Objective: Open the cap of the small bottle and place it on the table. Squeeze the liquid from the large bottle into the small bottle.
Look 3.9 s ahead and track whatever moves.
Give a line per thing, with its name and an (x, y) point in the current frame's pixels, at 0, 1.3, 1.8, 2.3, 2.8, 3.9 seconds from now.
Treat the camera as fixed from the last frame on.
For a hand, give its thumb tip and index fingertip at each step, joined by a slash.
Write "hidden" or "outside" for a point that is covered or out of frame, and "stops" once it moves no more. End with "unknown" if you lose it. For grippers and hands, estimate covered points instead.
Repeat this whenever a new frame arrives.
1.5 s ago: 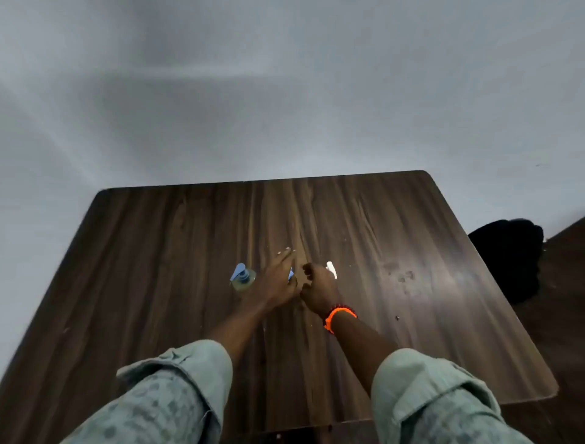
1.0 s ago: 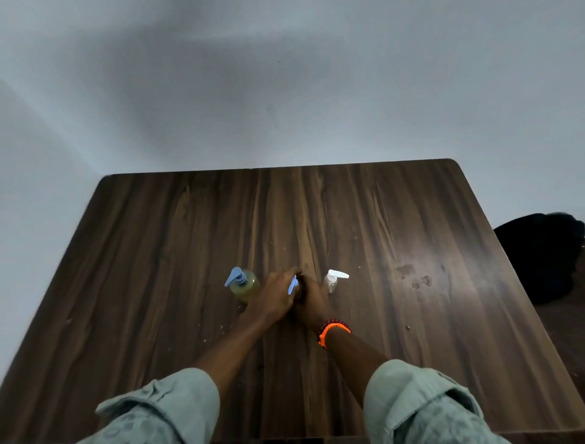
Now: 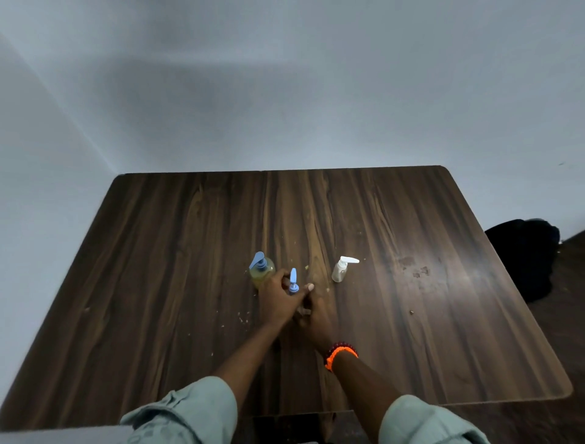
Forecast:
small blue pump cap with tube: (293, 285) (264, 254) (205, 318) (201, 305) stops
small clear bottle: (300, 305) (297, 301) (291, 301) (290, 296) (300, 293) (303, 293)
large pump bottle of yellow liquid: (261, 271) (261, 271) (261, 271) (261, 271) (261, 272) (250, 287)
left hand: (311, 288)/(297, 280) (274, 258)/(270, 251) (213, 317)/(205, 327) (215, 304)/(198, 307) (265, 286)/(263, 256) (269, 295)/(255, 282)
right hand: (295, 308)/(298, 291) (290, 308)/(293, 297) (283, 308)/(290, 294) (281, 304)/(287, 289) (291, 300)/(299, 285) (292, 300)/(301, 284)

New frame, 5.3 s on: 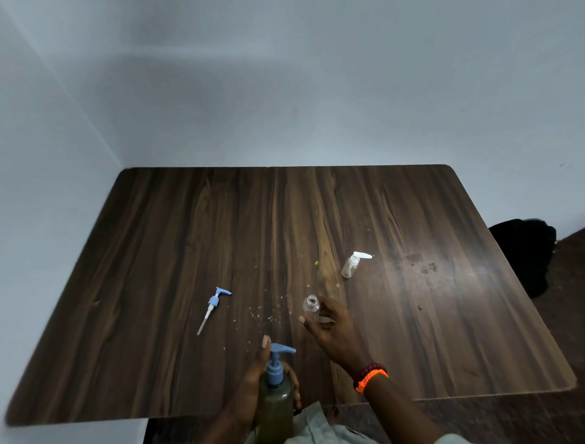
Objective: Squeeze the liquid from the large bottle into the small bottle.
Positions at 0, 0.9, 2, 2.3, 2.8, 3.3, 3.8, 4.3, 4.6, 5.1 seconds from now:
small clear bottle: (313, 308) (305, 314) (303, 314) (302, 312) (305, 312) (306, 315) (307, 317) (308, 322) (307, 327) (311, 325)
large pump bottle of yellow liquid: hidden (261, 317) (263, 317) (263, 315) (272, 310) (274, 313) (274, 314) (273, 319) (277, 321) (281, 318)
right hand: (305, 318)/(309, 303) (296, 321)/(300, 303) (294, 318)/(297, 305) (293, 320)/(297, 302) (296, 322)/(299, 300) (300, 324)/(304, 301) (299, 323)/(299, 301) (302, 326)/(300, 306) (301, 332)/(299, 310) (306, 330)/(303, 307)

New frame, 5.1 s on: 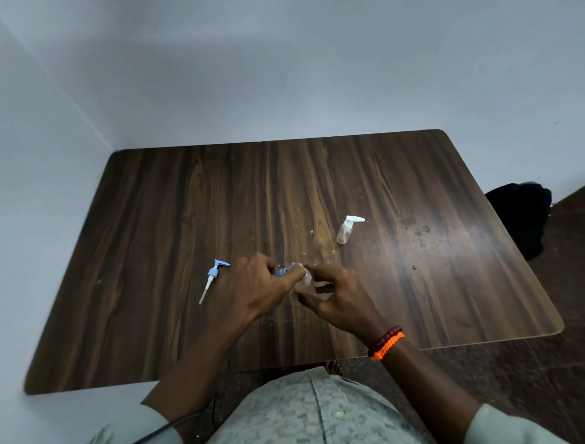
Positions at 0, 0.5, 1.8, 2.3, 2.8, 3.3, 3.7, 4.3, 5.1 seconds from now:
large pump bottle of yellow liquid: (276, 277) (274, 280) (270, 305) (269, 307) (272, 282) (276, 277) (275, 278) (271, 303) (268, 309)
left hand: (303, 260)/(264, 287) (299, 258)/(264, 296) (296, 257)/(266, 290) (298, 260)/(264, 293) (296, 257)/(267, 290) (300, 255)/(269, 290) (301, 259)/(268, 289) (302, 259)/(259, 293) (296, 267)/(263, 299)
right hand: (299, 286)/(296, 265) (300, 286)/(298, 265) (299, 287)/(297, 266) (299, 287)/(298, 267) (298, 285)/(296, 268) (301, 282)/(299, 262) (301, 283)/(299, 265) (305, 286)/(303, 272) (300, 295)/(299, 283)

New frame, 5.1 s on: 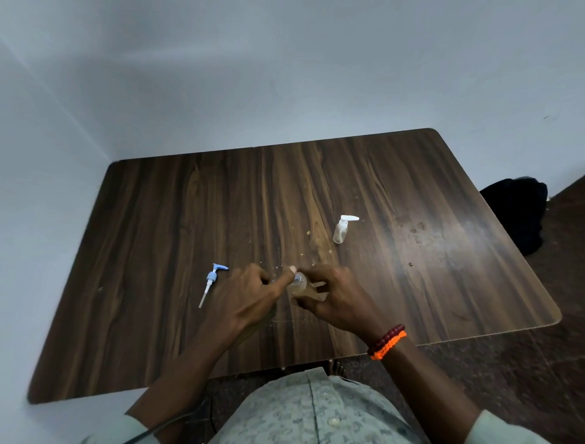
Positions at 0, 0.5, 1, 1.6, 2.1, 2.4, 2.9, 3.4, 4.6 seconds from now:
large pump bottle of yellow liquid: (265, 308) (263, 301) (263, 305) (260, 307) (261, 337) (259, 339) (251, 329) (253, 316) (255, 301)
left hand: (291, 265)/(261, 298) (289, 264)/(262, 298) (290, 262)/(264, 296) (287, 261)/(267, 295) (275, 250)/(300, 286) (282, 297)/(273, 270) (284, 321)/(262, 259) (286, 317)/(276, 259) (280, 303)/(274, 241)
right hand: (296, 292)/(294, 281) (296, 289)/(294, 281) (298, 286)/(296, 275) (293, 287)/(289, 272) (293, 289)/(289, 276) (291, 298)/(286, 278) (292, 297)/(288, 274) (292, 294)/(289, 270) (290, 289)/(287, 265)

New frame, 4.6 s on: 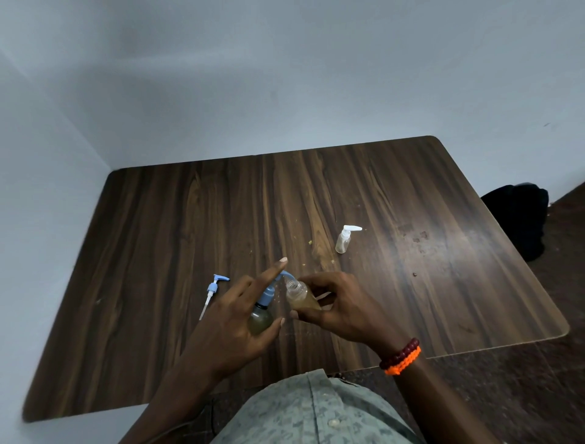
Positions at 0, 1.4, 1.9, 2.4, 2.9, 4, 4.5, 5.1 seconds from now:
small clear bottle: (301, 297) (301, 285) (301, 285) (301, 286) (301, 285) (297, 287) (298, 284) (302, 285)
large pump bottle of yellow liquid: (259, 320) (265, 311) stops
left hand: (284, 321)/(278, 257) (287, 310)/(289, 259) stops
right hand: (294, 305)/(291, 280) (295, 294)/(293, 271) (296, 295)/(295, 274) (295, 297)/(296, 273) (294, 297)/(295, 273) (290, 297)/(293, 275) (293, 297)/(295, 273) (296, 298)/(298, 274)

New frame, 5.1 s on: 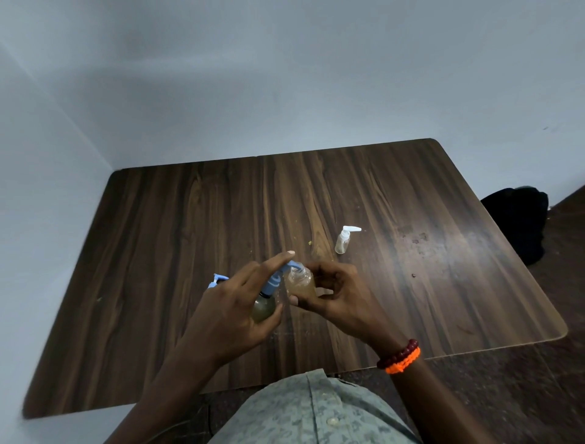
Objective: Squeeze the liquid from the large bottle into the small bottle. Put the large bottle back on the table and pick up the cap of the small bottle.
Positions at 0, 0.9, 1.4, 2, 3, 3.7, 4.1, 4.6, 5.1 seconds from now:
small clear bottle: (301, 283) (299, 284) (301, 281) (301, 283) (311, 279) (328, 263) (324, 261) (312, 265) (294, 280)
large pump bottle of yellow liquid: (262, 307) (263, 312) (263, 309) (264, 305) (270, 295) (262, 253) (255, 248) (251, 252) (251, 252)
left hand: (286, 308)/(284, 251) (287, 313)/(286, 253) (288, 309)/(288, 250) (288, 306)/(288, 257) (296, 318)/(287, 250) (272, 273)/(272, 246) (257, 266)/(264, 239) (228, 273)/(226, 263) (218, 293)/(213, 297)
right hand: (295, 296)/(298, 272) (296, 296)/(299, 273) (295, 293)/(298, 271) (296, 294)/(299, 273) (304, 291)/(308, 270) (319, 277)/(325, 256) (315, 278)/(322, 256) (304, 283)/(309, 258) (286, 297)/(291, 273)

